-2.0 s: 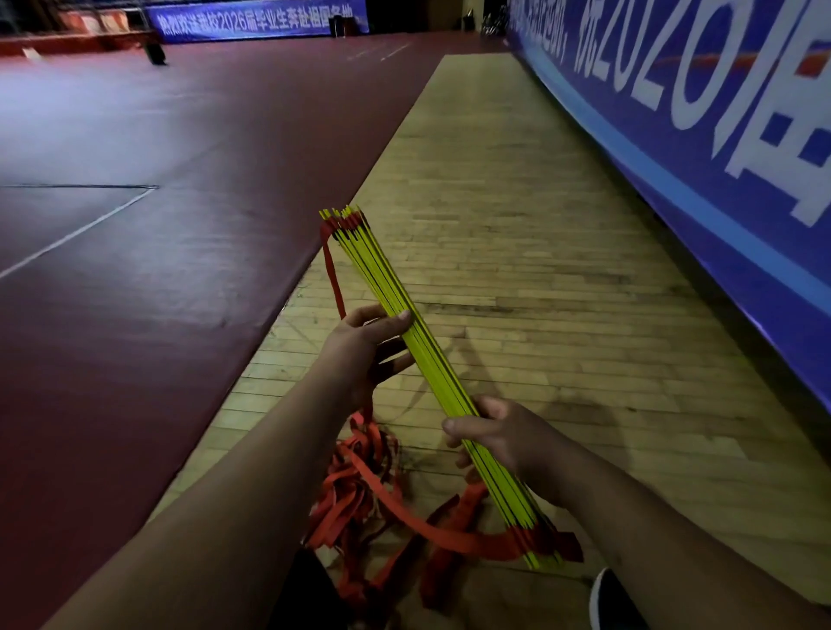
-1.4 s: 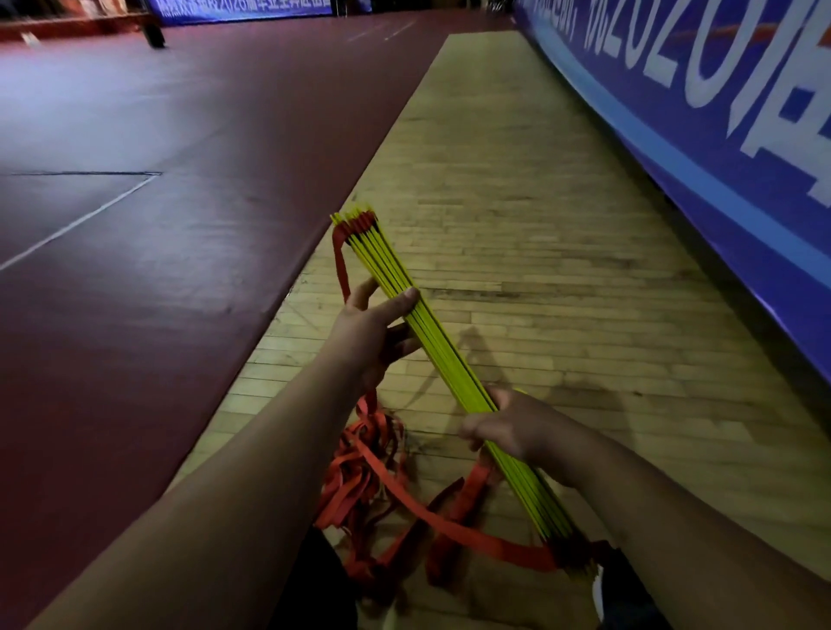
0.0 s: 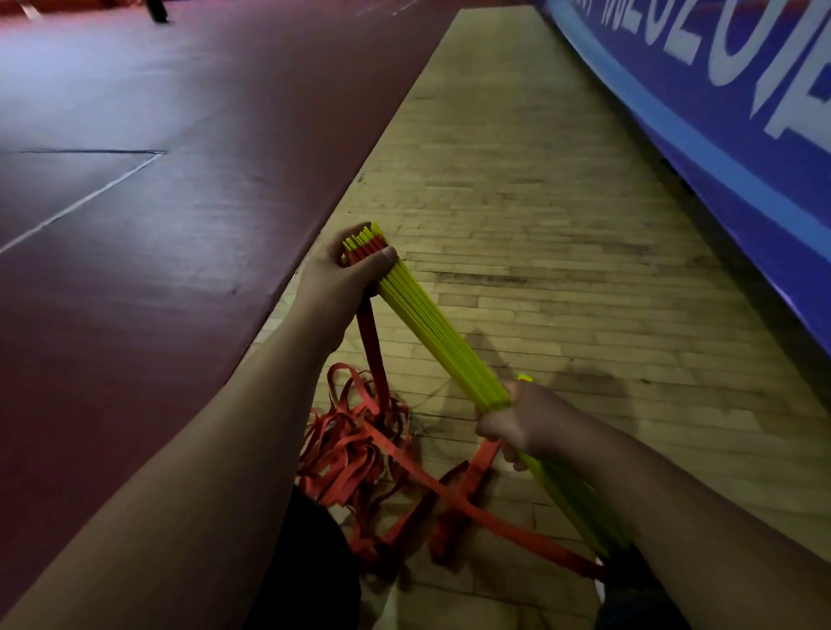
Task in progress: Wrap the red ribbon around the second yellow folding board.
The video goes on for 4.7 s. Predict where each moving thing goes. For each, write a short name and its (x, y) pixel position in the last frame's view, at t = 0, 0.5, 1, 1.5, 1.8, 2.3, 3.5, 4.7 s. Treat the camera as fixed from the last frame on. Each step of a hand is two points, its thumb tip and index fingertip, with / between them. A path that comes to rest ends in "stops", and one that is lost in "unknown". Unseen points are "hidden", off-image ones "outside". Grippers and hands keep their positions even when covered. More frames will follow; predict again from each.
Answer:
yellow folding board: (483, 390) (495, 379) (505, 375) (485, 374) (486, 373) (558, 364) (570, 356) (531, 356)
long red ribbon: (351, 452) (350, 452) (357, 453) (378, 452) (378, 452) (376, 485) (390, 487) (368, 445)
left hand: (392, 255)/(371, 231) (383, 259)/(374, 270) (401, 272)/(361, 274) (448, 268)/(443, 285) (439, 251)/(448, 274) (499, 447)/(490, 462) (498, 476)/(491, 473) (405, 247)/(383, 235)
right hand: (478, 428)/(480, 413) (492, 407)/(486, 370) (501, 406)/(502, 385) (454, 398)/(469, 392) (455, 388)/(462, 398) (536, 306)/(542, 321) (566, 281)/(538, 314) (522, 379)/(530, 330)

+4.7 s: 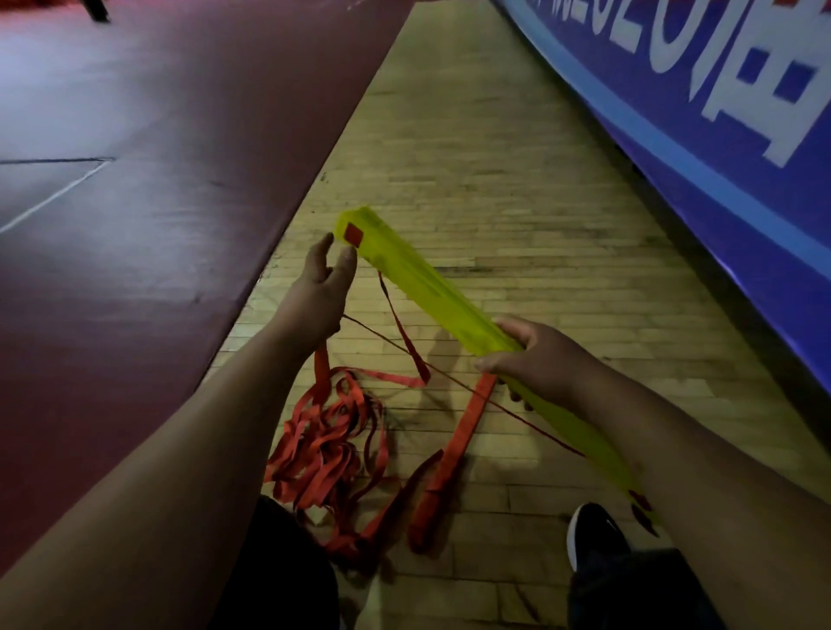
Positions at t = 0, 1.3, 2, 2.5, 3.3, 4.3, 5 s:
yellow folding board: (483, 340) (473, 347) (462, 365) (460, 363) (461, 368) (462, 361) (465, 371)
left hand: (351, 242)/(332, 232) (334, 238)/(345, 267) (344, 240)/(339, 226) (340, 244)/(327, 224) (337, 243)/(336, 271) (335, 235)/(346, 254) (350, 243)/(358, 276)
right hand: (474, 363)/(482, 316) (462, 367)/(464, 328) (443, 403)/(449, 351) (443, 372)/(448, 337) (447, 385)/(440, 360) (445, 383)/(444, 372) (443, 389)/(455, 381)

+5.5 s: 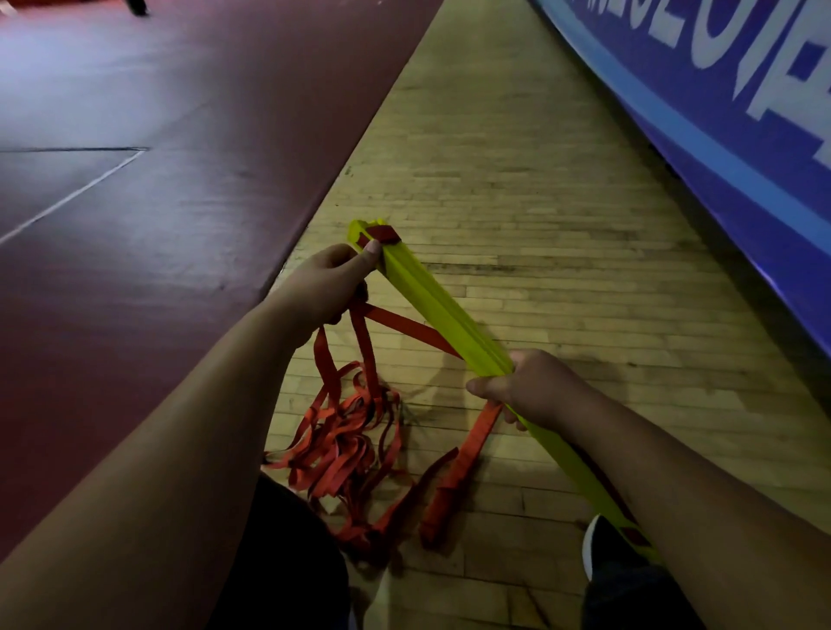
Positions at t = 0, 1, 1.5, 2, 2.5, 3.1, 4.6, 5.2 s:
yellow folding board: (491, 369) (493, 371) (500, 385) (485, 366) (477, 375) (474, 373) (472, 364) (468, 377)
left hand: (377, 242)/(378, 271) (402, 251)/(388, 243) (413, 268)/(399, 253) (377, 242)/(375, 223) (363, 258)/(363, 287) (381, 253)/(374, 301) (361, 248)/(365, 269) (373, 250)/(358, 299)
right hand: (466, 384)/(483, 383) (475, 395)/(488, 379) (480, 413)/(494, 396) (466, 393)/(463, 401) (454, 396)/(464, 383) (461, 394)/(475, 383) (447, 360)/(469, 391) (432, 388)/(474, 385)

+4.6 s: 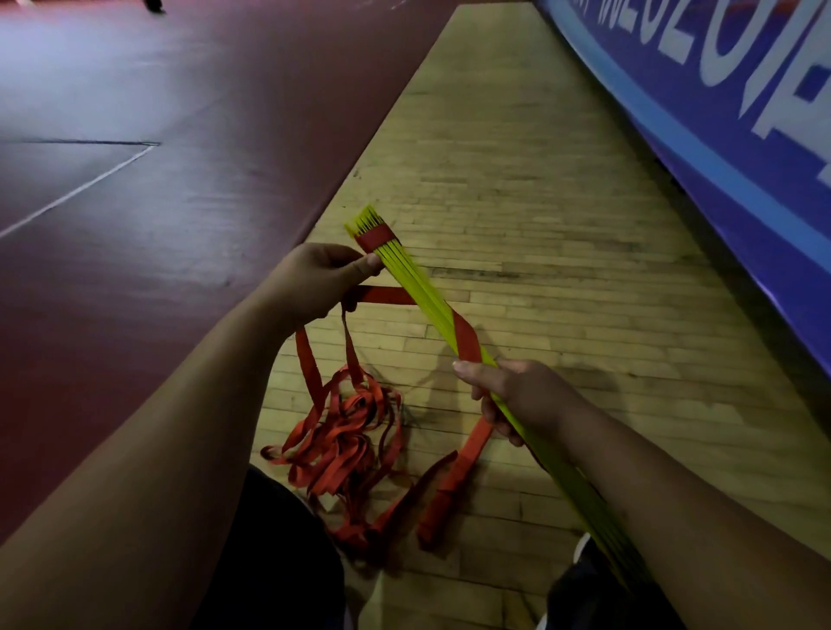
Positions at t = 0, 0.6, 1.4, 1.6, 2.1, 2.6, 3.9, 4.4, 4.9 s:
yellow folding board: (478, 366) (473, 380) (473, 378) (473, 381) (470, 374) (477, 299) (552, 147) (480, 333) (459, 355)
long red ribbon: (341, 439) (340, 440) (340, 438) (338, 439) (343, 442) (332, 433) (343, 454) (360, 438) (353, 431)
left hand: (374, 250)/(377, 270) (386, 252)/(368, 300) (372, 245)/(377, 286) (373, 253)/(360, 307) (391, 246)/(383, 293) (380, 112)/(382, 165) outside (396, 181)/(410, 229) (388, 214)/(386, 261)
right hand: (454, 362)/(474, 393) (438, 389)/(478, 388) (452, 384)/(457, 412) (450, 387)/(461, 413) (444, 382)/(468, 396) (469, 296)/(419, 360) (525, 65)/(444, 179) (459, 329)/(458, 340) (428, 341)/(431, 365)

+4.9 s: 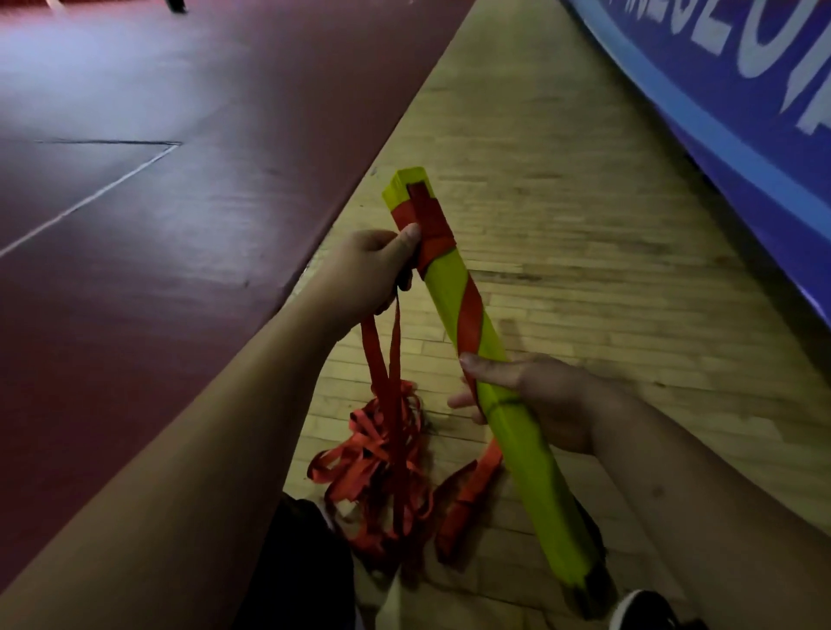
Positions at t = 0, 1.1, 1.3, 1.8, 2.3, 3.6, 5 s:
left hand: (416, 225)/(412, 273) (390, 214)/(406, 256) (396, 218)/(412, 253) (398, 216)/(409, 258) (398, 237)/(400, 274) (400, 217)/(404, 260) (386, 205)/(407, 251)
right hand: (457, 360)/(458, 382) (453, 341)/(447, 402) (454, 343)/(461, 392) (445, 337)/(459, 380) (446, 345)/(462, 373) (468, 319)/(449, 390) (478, 313)/(424, 401)

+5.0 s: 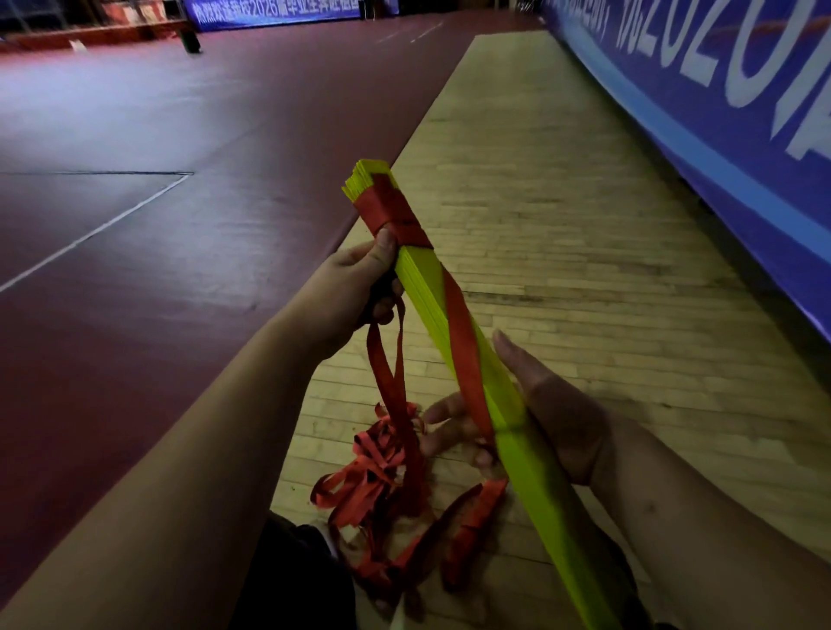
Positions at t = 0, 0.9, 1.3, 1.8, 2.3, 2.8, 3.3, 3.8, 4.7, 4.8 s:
yellow folding board: (480, 383) (480, 394) (479, 402) (483, 379) (485, 377) (484, 392) (470, 390) (485, 370) (482, 379) (480, 378)
left hand: (391, 233)/(411, 275) (400, 266)/(398, 303) (430, 271)/(406, 316) (410, 229)/(405, 276) (407, 250)/(416, 290) (413, 259)/(413, 310) (429, 275)/(409, 321) (408, 227)/(415, 278) (406, 259)/(414, 296) (406, 262)/(414, 297)
right hand: (480, 334)/(429, 420) (448, 361)/(460, 411) (444, 375)/(462, 414) (484, 338)/(411, 423) (467, 366)/(438, 401) (450, 376)/(447, 399) (435, 389)/(450, 400) (482, 330)/(423, 426) (460, 361)/(436, 391) (456, 361)/(437, 389)

